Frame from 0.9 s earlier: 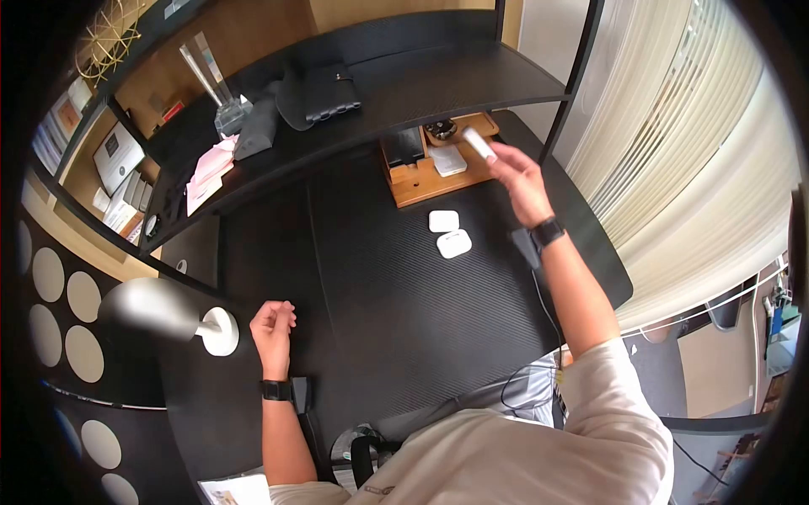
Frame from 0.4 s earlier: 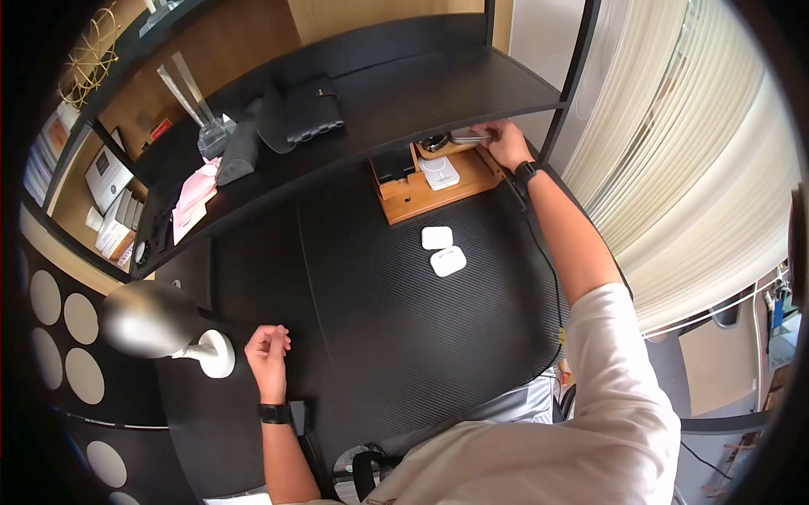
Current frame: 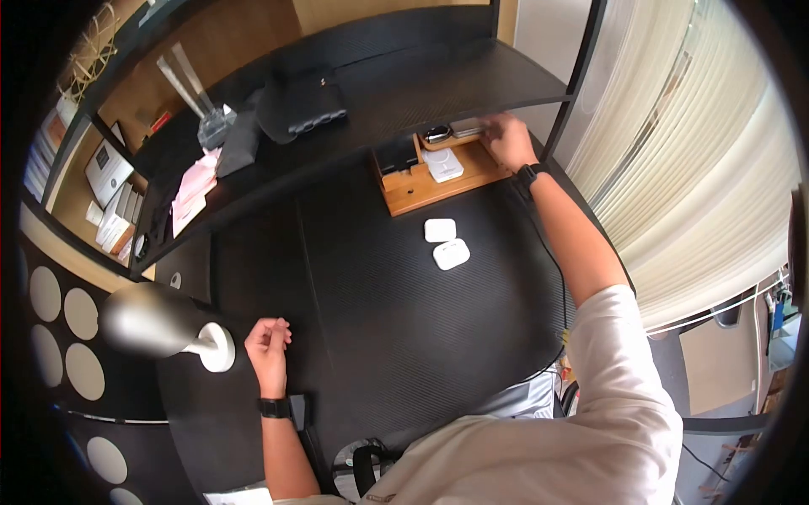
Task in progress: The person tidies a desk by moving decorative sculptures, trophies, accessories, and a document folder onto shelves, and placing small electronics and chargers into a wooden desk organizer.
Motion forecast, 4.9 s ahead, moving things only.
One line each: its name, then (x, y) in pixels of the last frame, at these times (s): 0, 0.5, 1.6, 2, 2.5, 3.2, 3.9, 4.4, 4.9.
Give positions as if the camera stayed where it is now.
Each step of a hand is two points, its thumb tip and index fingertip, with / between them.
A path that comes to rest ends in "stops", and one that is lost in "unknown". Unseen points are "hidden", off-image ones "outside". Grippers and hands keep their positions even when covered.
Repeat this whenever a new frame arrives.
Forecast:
white earbud case: (440, 230) (438, 230) (486, 169) (482, 168) (467, 155) (467, 155) (467, 155) (467, 155) hidden
white earbud case: (451, 254) (448, 252) (489, 191) (488, 190) (486, 172) (475, 159) (475, 159) (475, 159) hidden
clear document folder with papers: (238, 497) (238, 497) (238, 497) (238, 497) (238, 497) (238, 497) outside outside (443, 386)
right hand: (490, 136)/(478, 122) (442, 276)/(428, 230) (493, 202)/(483, 167) (484, 205)/(483, 171) (481, 181)/(486, 161) (488, 181)/(489, 162) (524, 215)/(508, 205) (481, 334)/(457, 312) (502, 318)/(496, 331)

